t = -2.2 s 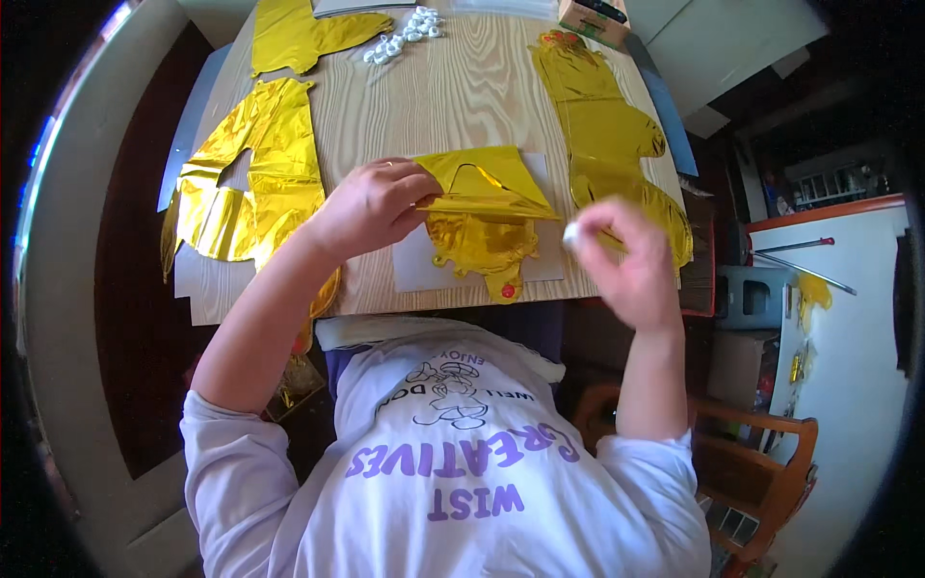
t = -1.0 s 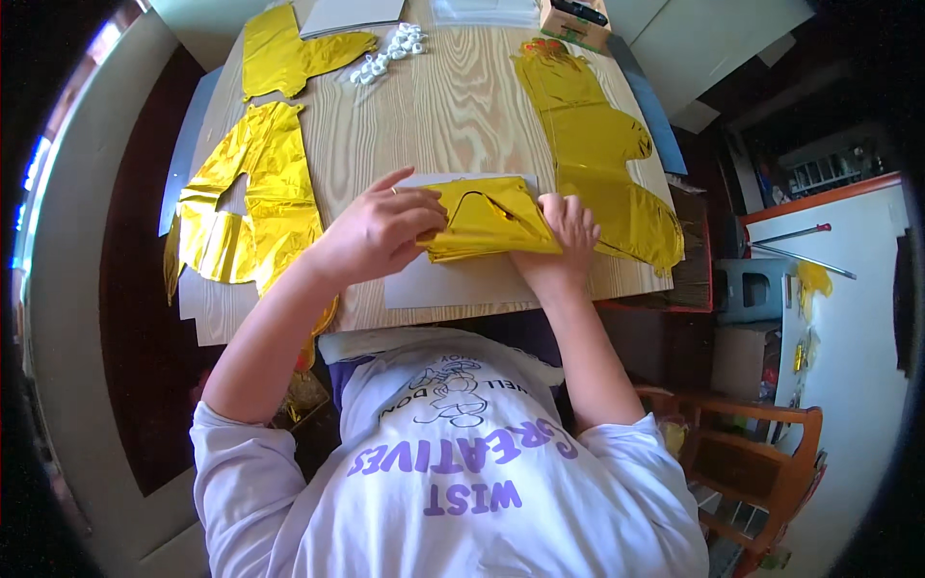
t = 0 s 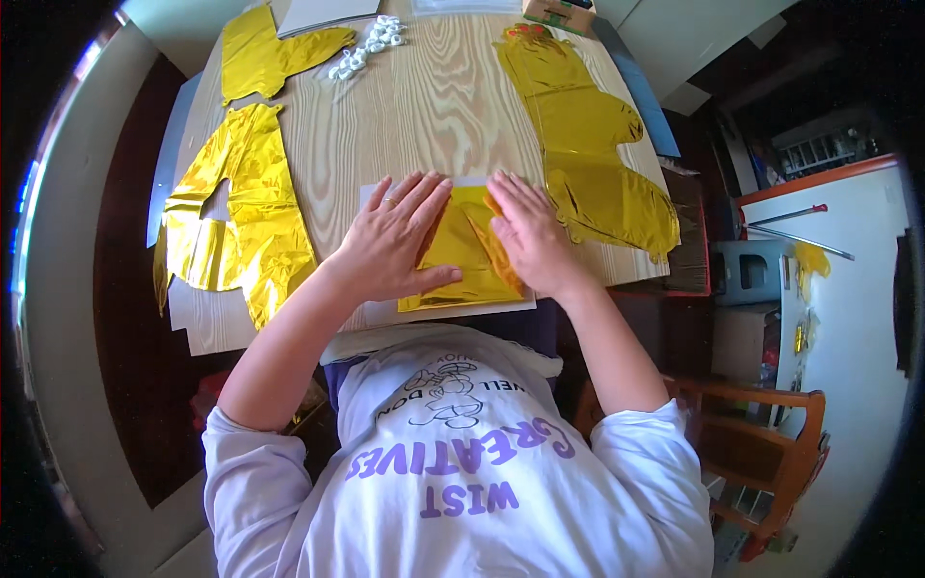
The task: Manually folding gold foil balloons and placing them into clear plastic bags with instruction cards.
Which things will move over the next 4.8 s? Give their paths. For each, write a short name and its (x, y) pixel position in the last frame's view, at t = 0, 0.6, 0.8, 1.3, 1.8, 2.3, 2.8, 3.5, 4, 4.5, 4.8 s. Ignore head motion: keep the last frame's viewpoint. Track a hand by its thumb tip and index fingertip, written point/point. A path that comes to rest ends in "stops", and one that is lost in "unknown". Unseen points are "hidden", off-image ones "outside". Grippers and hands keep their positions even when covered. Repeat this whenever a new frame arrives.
folded gold foil balloon: (462, 249) (454, 250) (455, 250) (442, 254) (447, 251) (452, 251) (448, 254) (454, 250) (439, 248) stops
grey-white backing card: (448, 249) (441, 255) (441, 255) (431, 259) (444, 255) (442, 255) (441, 254) (440, 251) stops
left hand: (457, 274)/(444, 181) (408, 201)/(395, 171) (408, 207)/(402, 178) (383, 215)/(382, 166) (437, 258)/(417, 196) (445, 262)/(417, 203) (446, 255)/(421, 199) (448, 251)/(420, 194) (478, 269)/(480, 199) (480, 274)/(467, 181) (479, 276)/(462, 176)
right hand: (498, 216)/(498, 178) (486, 227)/(488, 180) (485, 227)/(489, 180) (475, 232)/(472, 183) (506, 199)/(502, 154) (518, 264)/(534, 271) (493, 273)/(503, 285) (502, 255)/(505, 260) (509, 249)/(510, 234) (499, 237)/(495, 209) (497, 201)/(491, 181)

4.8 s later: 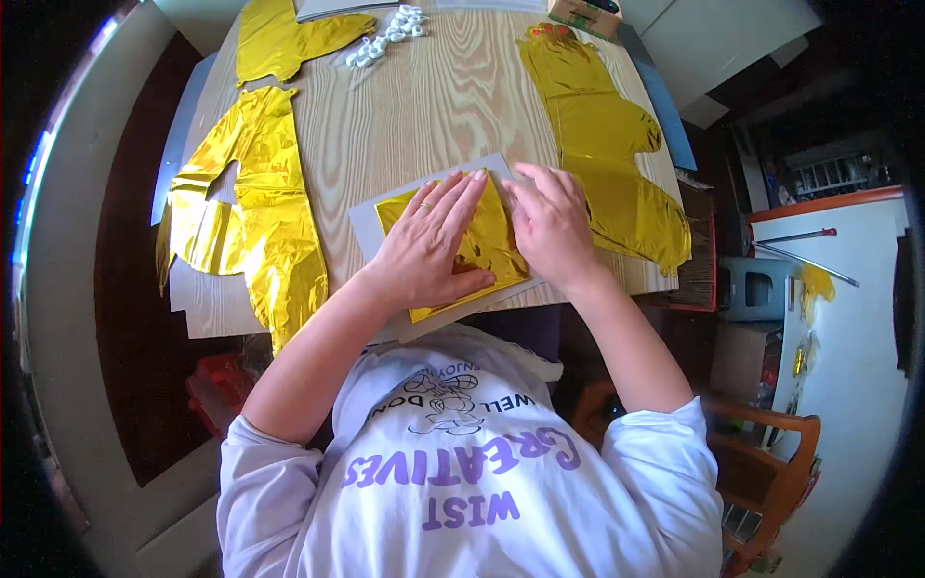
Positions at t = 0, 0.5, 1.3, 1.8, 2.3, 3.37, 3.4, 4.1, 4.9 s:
left hand: (487, 276)/(477, 173) (490, 271)/(482, 173) (493, 272)/(485, 178) (467, 202)/(452, 154) (447, 183)/(424, 175) (491, 268)/(460, 187) (491, 268)/(460, 186) (397, 207)/(381, 177) (384, 207)/(375, 181)
right hand: (511, 201)/(506, 180) (505, 206)/(506, 198) (506, 210)/(504, 196) (507, 213)/(493, 184) (510, 212)/(496, 174) (481, 207)/(477, 160) (476, 213)/(474, 164) (455, 247)/(465, 177) (453, 250)/(463, 179)

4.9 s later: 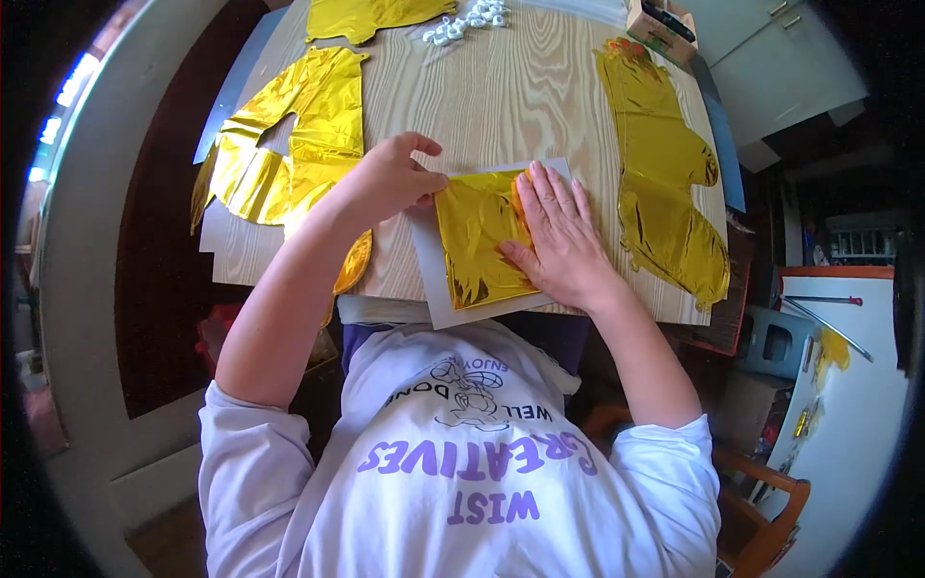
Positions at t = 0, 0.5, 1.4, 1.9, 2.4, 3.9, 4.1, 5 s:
folded gold foil balloon: (488, 238) (486, 238) (491, 237) (493, 239) (493, 238) (486, 238) (484, 239) (518, 199)
grey-white backing card: (488, 243) (490, 242) (491, 241) (493, 242) (492, 242) (486, 241) (484, 240) (524, 211)
left hand: (442, 187)/(436, 159) (442, 205)/(434, 171) (507, 262)/(456, 181) (497, 235)/(460, 170) (434, 191)/(438, 166) (525, 252)/(477, 178) (511, 260)/(456, 184) (515, 234)/(497, 173)

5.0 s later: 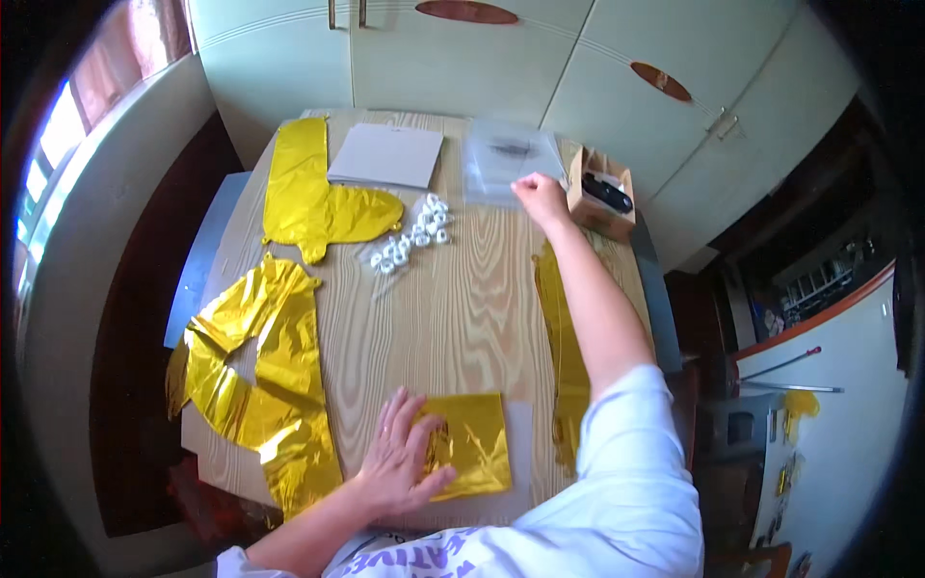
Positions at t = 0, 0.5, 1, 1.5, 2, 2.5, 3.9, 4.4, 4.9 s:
folded gold foil balloon: (460, 444) (461, 447) (459, 460) (452, 452) (458, 494) (547, 518) (465, 497) (433, 558) (445, 562)
grey-white backing card: (465, 454) (465, 450) (457, 466) (453, 459) (453, 492) (540, 515) (452, 502) (420, 561) (433, 562)
clear plastic bag with warning text: (512, 162) (507, 167) (479, 348) (460, 349) (442, 368) (435, 397) (421, 456) (422, 497) (436, 546)
left hand: (459, 474)/(441, 416) (457, 483)/(444, 435) (451, 349)/(458, 281) (415, 340)/(414, 328) (417, 407)/(411, 398) (417, 430)/(410, 426) (367, 495)/(350, 470) (370, 529)/(385, 508) outside/(385, 564)
right hand: (517, 187)/(525, 193) (524, 162)/(527, 165) (456, 291)/(467, 293) (472, 425)/(486, 396) (547, 531)/(533, 534) (547, 555)/(540, 547) (483, 541)/(463, 534) (531, 573)/(494, 538) (505, 565)/(489, 563)

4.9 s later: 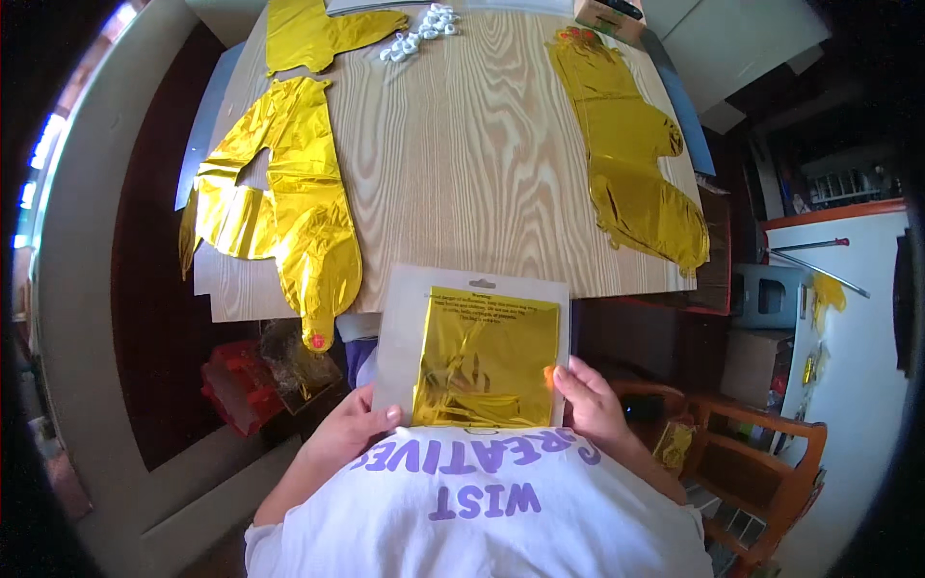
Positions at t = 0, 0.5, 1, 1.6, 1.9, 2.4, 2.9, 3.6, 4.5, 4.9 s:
folded gold foil balloon: (487, 361) (503, 261) (512, 235) (504, 240) (503, 231) (493, 227) (479, 214) (484, 219) (483, 210) (473, 203)
grey-white backing card: (473, 357) (490, 281) (505, 251) (495, 251) (495, 241) (483, 234) (470, 222) (473, 226) (475, 221) (465, 210)
clear plastic bag with warning text: (476, 335) (491, 270) (505, 248) (495, 251) (495, 241) (484, 235) (470, 221) (473, 226) (476, 222) (467, 211)
thin clear plastic straw: hidden hidden hidden hidden hidden hidden hidden (444, 122) (555, 222) (542, 198)
left hand: (406, 408)/(418, 371) (439, 362)/(388, 272) (445, 326)/(409, 263) (454, 335)/(435, 252) (454, 313)/(459, 256) (489, 312)/(510, 244) (479, 297)/(497, 259) (479, 299)/(480, 286) (476, 282)/(478, 271) (475, 285)/(478, 269)
right hand: (557, 362)/(538, 361) (555, 355)/(567, 286) (554, 323)/(560, 290) (556, 310)/(582, 265) (551, 301)/(578, 259) (557, 298)/(572, 265) (572, 220)/(571, 208) (456, 130)/(457, 123) (554, 271)/(568, 243) (550, 276)/(563, 261)

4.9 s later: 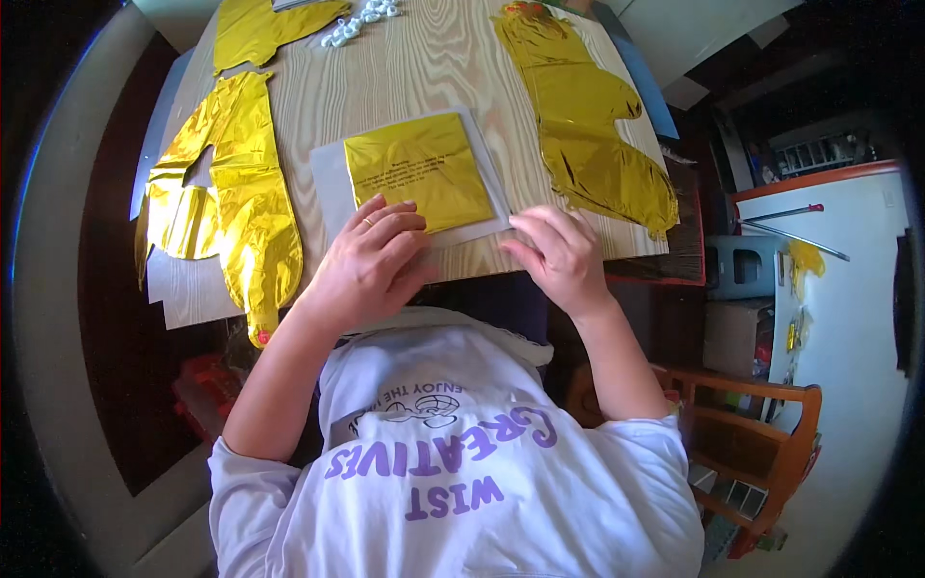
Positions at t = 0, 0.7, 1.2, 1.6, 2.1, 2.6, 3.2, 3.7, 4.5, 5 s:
folded gold foil balloon: (418, 179) (426, 194) (425, 194) (424, 188) (425, 191) (423, 186) (419, 185) (421, 193) (412, 200) (429, 215)
grey-white backing card: (409, 186) (418, 202) (416, 200) (418, 196) (419, 200) (417, 194) (415, 193) (413, 202) (404, 213) (418, 227)
clear plastic bag with warning text: (409, 186) (418, 202) (416, 200) (418, 196) (419, 200) (417, 194) (415, 193) (413, 202) (404, 213) (418, 227)
thin clear plastic straw: (490, 166) (503, 189) (501, 185) (501, 182) (504, 191) (500, 183) (498, 181) (496, 176) (484, 181) (508, 197)
left hand: (424, 265)/(424, 247) (450, 293)/(476, 271) (449, 315)/(477, 274) (450, 310)/(471, 270) (447, 315)/(469, 273) (450, 312)/(466, 266) (449, 310)/(464, 263) (446, 304)/(454, 278) (301, 360)/(294, 362) (372, 330)/(366, 309)
right hand: (506, 250)/(517, 232) (529, 275)/(532, 262) (512, 340)/(520, 332) (526, 271)/(531, 265) (521, 322)/(529, 316) (527, 282)/(529, 279) (520, 272)/(524, 267) (496, 276)/(511, 267) (510, 286)/(511, 259) (509, 284)/(505, 267)

